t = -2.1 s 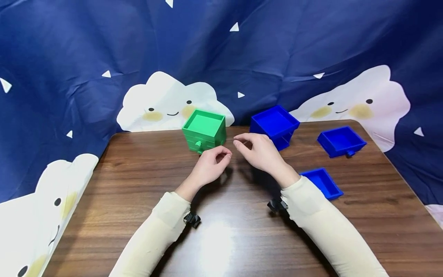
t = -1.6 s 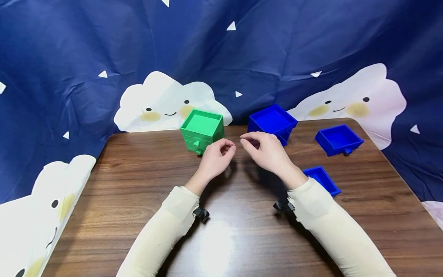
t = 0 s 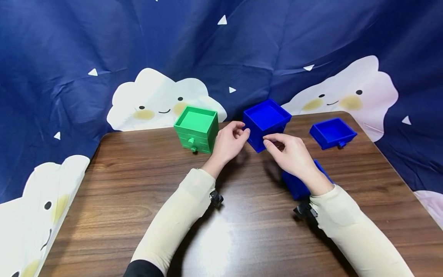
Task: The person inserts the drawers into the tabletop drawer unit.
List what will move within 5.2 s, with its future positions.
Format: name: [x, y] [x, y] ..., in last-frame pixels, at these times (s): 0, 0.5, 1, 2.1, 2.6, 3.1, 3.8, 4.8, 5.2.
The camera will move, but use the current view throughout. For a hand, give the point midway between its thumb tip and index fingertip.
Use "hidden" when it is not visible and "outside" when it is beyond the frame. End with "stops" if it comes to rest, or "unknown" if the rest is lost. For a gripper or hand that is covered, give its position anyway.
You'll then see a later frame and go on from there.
left hand: [251, 128] [257, 121] [260, 119] stops
right hand: [269, 139] [274, 142] [282, 146] [304, 157] [312, 162] [319, 170] [326, 186] [322, 196] [320, 197]

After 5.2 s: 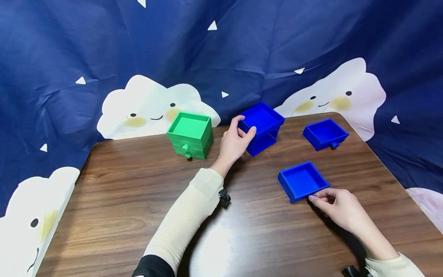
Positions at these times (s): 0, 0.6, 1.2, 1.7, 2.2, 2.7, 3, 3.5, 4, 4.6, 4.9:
small blue drawer: [303, 182] [304, 181] [302, 177] [296, 171] [287, 164] [282, 158] [280, 156] [276, 153] [275, 150] stops
right hand: [316, 199] [315, 198] [317, 191] [312, 183] [303, 177] [297, 170] [295, 167] [290, 164] [289, 161] stops

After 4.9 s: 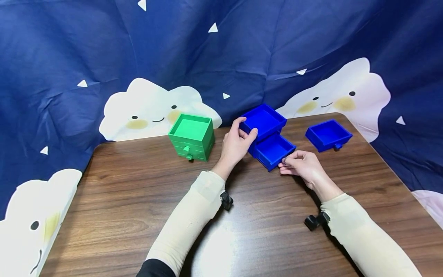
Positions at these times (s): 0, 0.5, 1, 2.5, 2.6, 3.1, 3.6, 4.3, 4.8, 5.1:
small blue drawer: [274, 151] [272, 149] [267, 145] stops
right hand: [288, 161] [285, 159] [279, 153] [294, 151] [296, 152] [310, 152] [324, 150] [340, 146] stops

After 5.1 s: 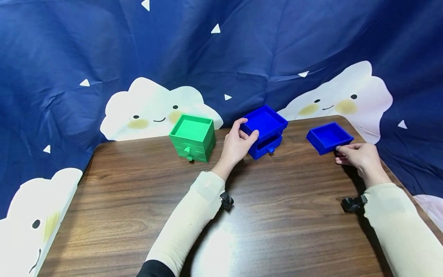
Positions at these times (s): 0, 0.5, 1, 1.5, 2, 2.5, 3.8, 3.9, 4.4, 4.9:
small blue drawer: [330, 138] [330, 139] [332, 141] [329, 143] [326, 143] [317, 145] [293, 148] [291, 148] [286, 147] [282, 147]
right hand: [340, 149] [340, 148] [342, 150] [342, 153] [340, 154] [333, 156] [307, 160] [305, 160] [300, 159] [296, 158]

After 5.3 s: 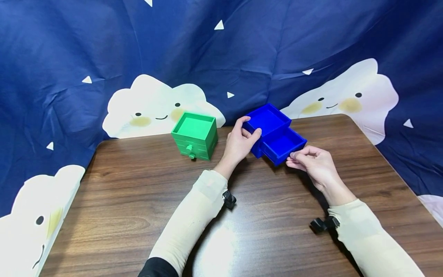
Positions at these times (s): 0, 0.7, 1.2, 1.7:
small blue drawer: [283, 145] [278, 142] [274, 139] [271, 137]
right hand: [297, 156] [290, 151] [287, 146] [282, 142]

